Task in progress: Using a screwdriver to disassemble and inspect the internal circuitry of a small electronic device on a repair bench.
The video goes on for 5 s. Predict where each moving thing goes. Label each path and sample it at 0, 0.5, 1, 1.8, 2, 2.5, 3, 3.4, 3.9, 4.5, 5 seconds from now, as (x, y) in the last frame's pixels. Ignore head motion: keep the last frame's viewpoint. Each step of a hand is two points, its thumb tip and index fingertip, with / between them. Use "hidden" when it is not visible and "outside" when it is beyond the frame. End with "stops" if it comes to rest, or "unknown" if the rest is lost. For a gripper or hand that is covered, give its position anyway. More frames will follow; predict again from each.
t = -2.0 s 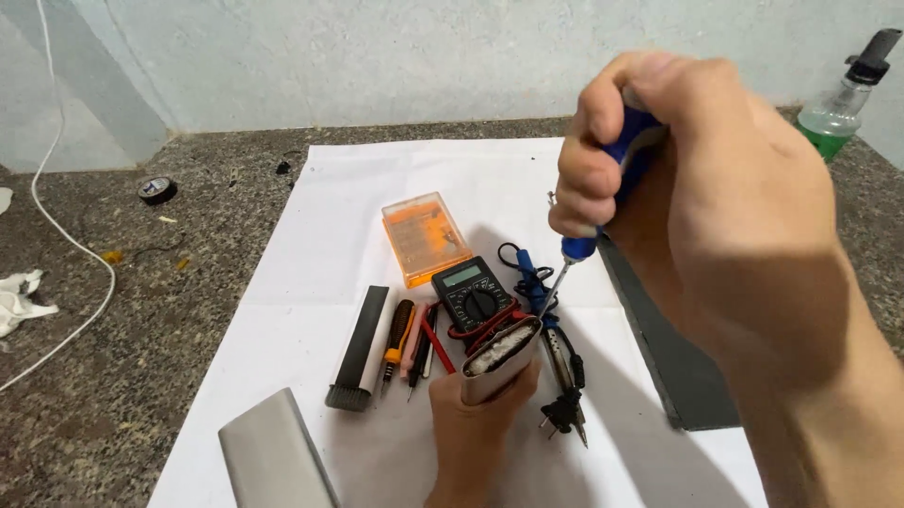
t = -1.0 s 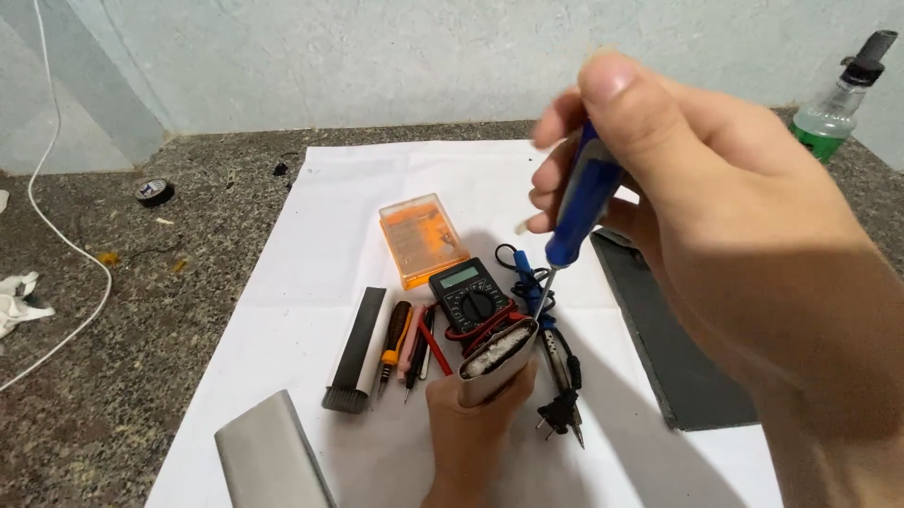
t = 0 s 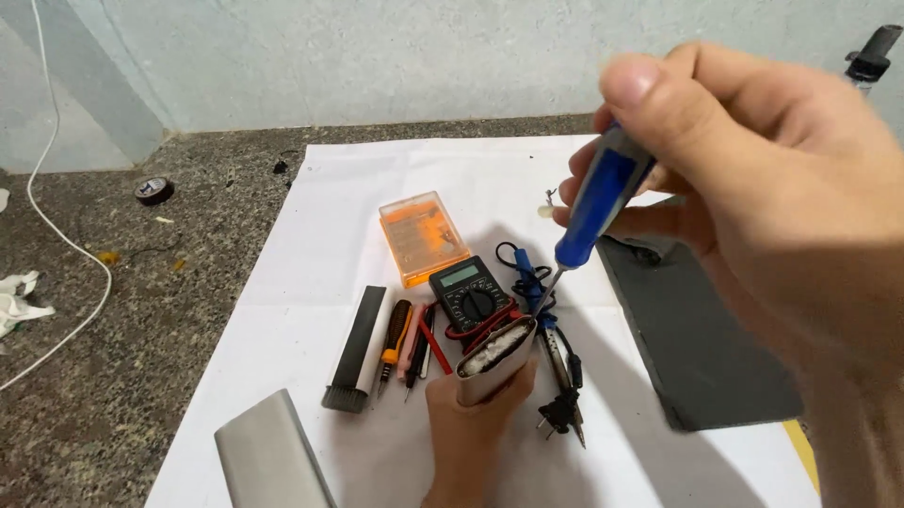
blue and grey screwdriver: (586, 223) (592, 210) (565, 213) (583, 215) (599, 217) (570, 217) (562, 220) (566, 226) (582, 214) (571, 218) (564, 212)
left hand: (534, 368)/(503, 390) (534, 369)/(498, 398) (533, 368)/(510, 392) (534, 368)/(501, 396) (535, 366)/(499, 397) (534, 365)/(506, 394) (531, 364)/(503, 394) (532, 363)/(525, 376) (531, 366)/(508, 394) (530, 366)/(509, 392) (533, 367)/(508, 384)
right hand: (616, 69)/(620, 150) (630, 72)/(579, 139) (567, 54)/(567, 126) (620, 62)/(573, 115) (627, 46)/(611, 146) (579, 96)/(523, 163) (578, 89)/(555, 155) (557, 98)/(542, 150) (619, 92)/(571, 149) (596, 64)/(573, 141) (585, 80)/(530, 127)

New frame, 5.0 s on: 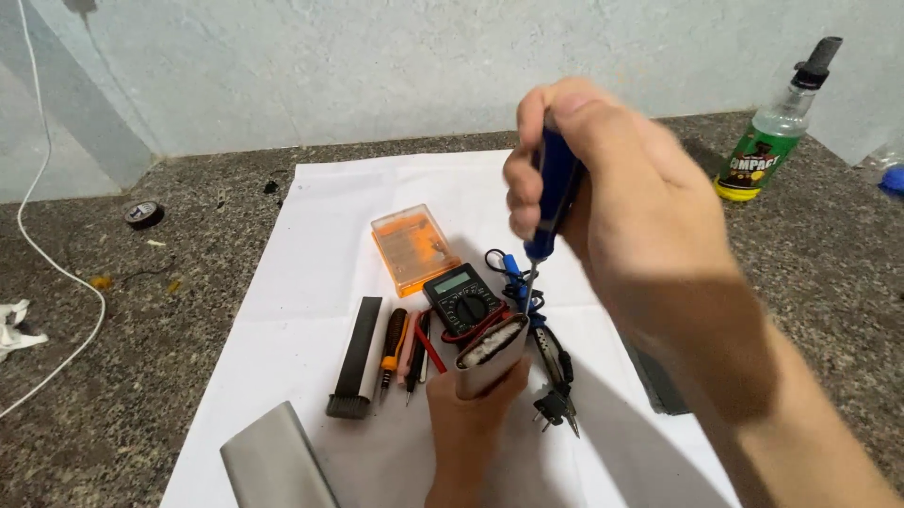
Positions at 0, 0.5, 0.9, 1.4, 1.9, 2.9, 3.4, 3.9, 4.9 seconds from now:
blue and grey screwdriver: (549, 213) (567, 223) (564, 211) (555, 216) (559, 216) (581, 211) (575, 213) (623, 232) (728, 254)
open-ended silver power bank: (492, 357) (494, 357) (494, 360) (495, 359) (496, 357) (492, 357) (493, 359) (493, 360) (529, 409)
left hand: (527, 364)/(504, 381) (527, 364)/(498, 391) (529, 363)/(512, 376) (527, 368)/(505, 383) (529, 366)/(493, 392) (525, 365)/(494, 387) (528, 365)/(493, 398) (524, 362)/(500, 389) (530, 378)/(527, 351)
right hand: (561, 102)/(517, 142) (577, 116)/(551, 140) (574, 72)/(540, 164) (564, 93)/(537, 145) (551, 93)/(536, 138) (625, 84)/(585, 121) (616, 95)/(556, 109) (687, 107)/(648, 218) (791, 115)/(788, 215)

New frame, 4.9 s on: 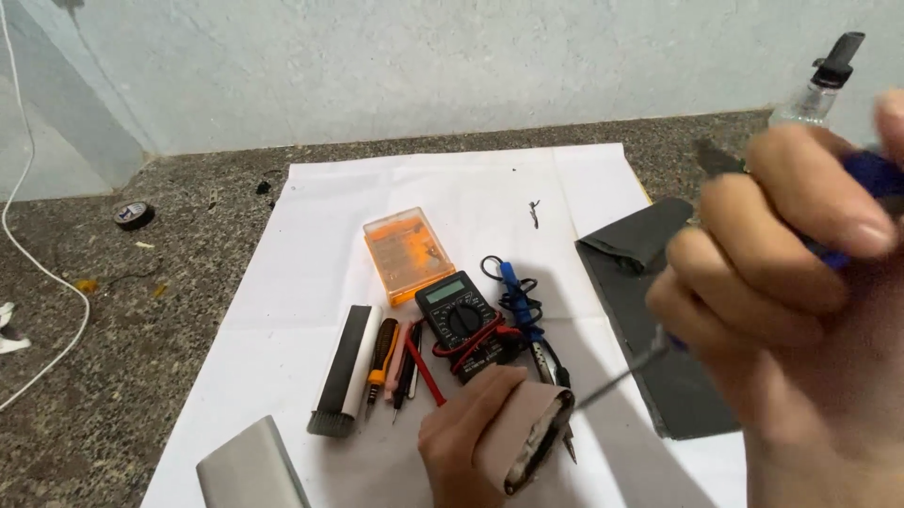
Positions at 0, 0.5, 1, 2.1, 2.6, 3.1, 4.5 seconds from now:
blue and grey screwdriver: (749, 289) (610, 340) (603, 353) (503, 283) (449, 313) (498, 272) (503, 307)
open-ended silver power bank: (520, 435) (508, 403) (504, 403) (481, 382) (486, 375) (495, 380) (481, 381)
left hand: (522, 401)/(519, 370) (512, 395)/(508, 361) (519, 393)/(512, 359) (508, 378)/(511, 356) (517, 362)/(507, 391) (517, 367)/(513, 390) (513, 360)/(497, 397)
right hand: (837, 118)/(828, 245) (716, 207)/(697, 323) (720, 236)/(682, 344) (522, 151)/(508, 280) (444, 149)/(432, 260) (529, 115)/(482, 245) (537, 218)/(519, 238)

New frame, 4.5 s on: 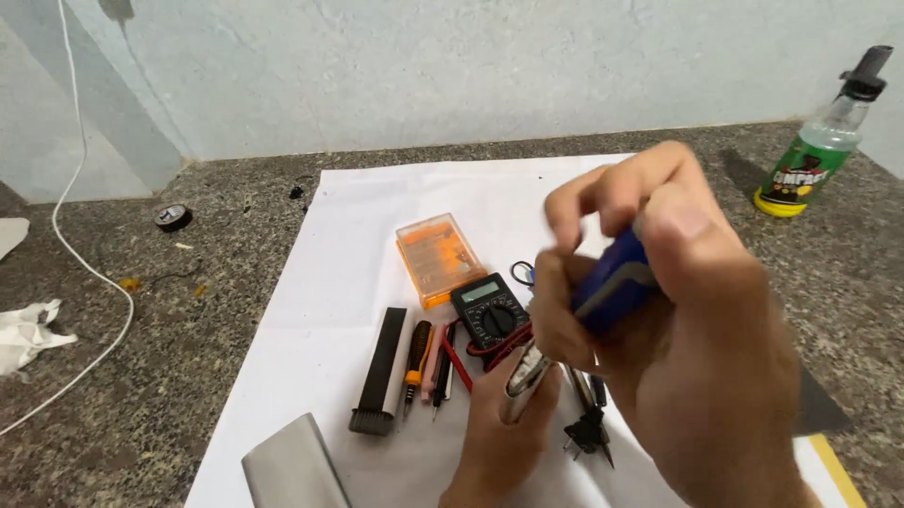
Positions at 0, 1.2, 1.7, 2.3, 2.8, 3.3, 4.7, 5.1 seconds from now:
blue and grey screwdriver: (600, 303) (540, 327) (576, 280) (494, 321) (549, 297) (536, 301) (694, 293) (658, 324)
open-ended silver power bank: (523, 384) (519, 392) (520, 386) (523, 374) (520, 375) (524, 374) (552, 418) (526, 422)
left hand: (555, 364)/(538, 400) (554, 365)/(527, 405) (554, 365)/(533, 401) (556, 363)/(537, 398) (552, 357)/(538, 394) (551, 362)/(546, 388) (561, 409)/(548, 360) (535, 405)/(514, 355)
right hand: (645, 221)/(609, 241) (591, 202)/(574, 274) (593, 195)/(584, 274) (496, 265)/(515, 329) (515, 218)/(521, 237) (505, 275)/(510, 287) (751, 172)/(744, 220) (708, 192)/(709, 241)

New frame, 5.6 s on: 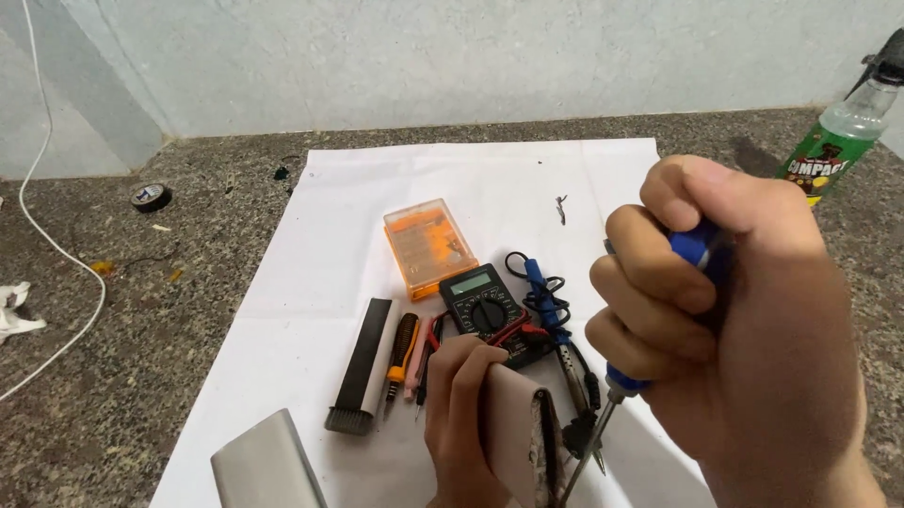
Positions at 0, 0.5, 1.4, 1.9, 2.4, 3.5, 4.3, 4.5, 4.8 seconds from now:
blue and grey screwdriver: (650, 332) (644, 330) (651, 325) (615, 320) (635, 315) (603, 309) (602, 297) stops
open-ended silver power bank: (520, 433) (527, 435) (521, 426) (520, 429) (521, 426) (513, 412) (516, 395) stops
left hand: (542, 457)/(504, 357) (508, 390)/(507, 357) (515, 388)/(500, 347) (507, 399)/(511, 356) (519, 395)/(511, 351) (520, 391)/(508, 348) (529, 415)/(514, 341) (523, 413)/(516, 344) (529, 381)/(522, 343)
right hand: (677, 175)/(688, 232) (668, 174)/(678, 232) (689, 175)/(698, 230) (635, 180)/(645, 218) (667, 165)/(673, 208) (627, 181)/(635, 214) stops

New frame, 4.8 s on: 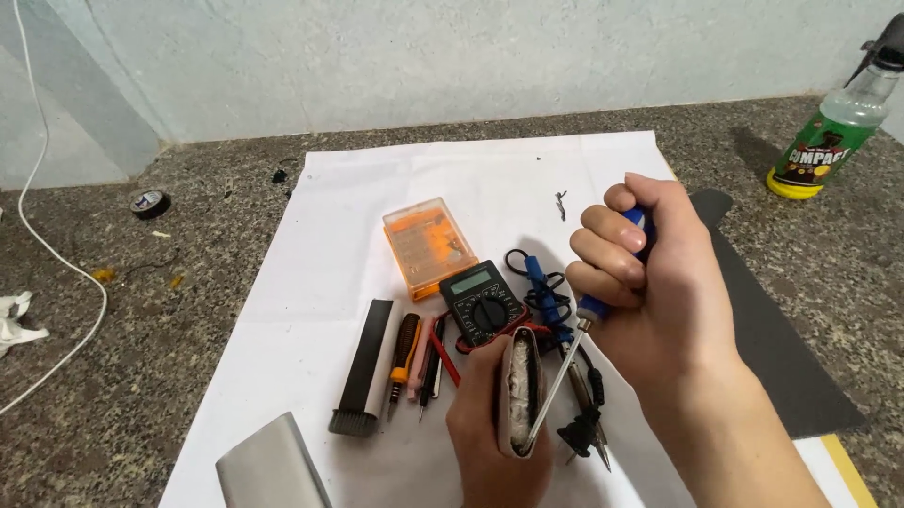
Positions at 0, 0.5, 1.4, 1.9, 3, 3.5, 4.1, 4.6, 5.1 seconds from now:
blue and grey screwdriver: (602, 292) (601, 290) (595, 288) (562, 310) (736, 315) (728, 303) (725, 300) (592, 313) (576, 320)
open-ended silver power bank: (518, 392) (523, 381) (519, 373) (505, 370) (535, 384) (532, 384) (539, 389) (532, 407) (524, 404)
left hand: (531, 382)/(522, 343) (549, 369)/(538, 340) (545, 361)/(547, 364) (535, 362)/(528, 346) (543, 399)/(542, 347) (541, 383)/(544, 352) (540, 389)/(553, 353) (548, 391)/(541, 400) (548, 382)/(552, 380)
right hand: (620, 179)/(632, 209) (610, 189)/(641, 235) (623, 190)/(642, 237) (591, 224)/(611, 263) (867, 190)/(843, 284) unknown

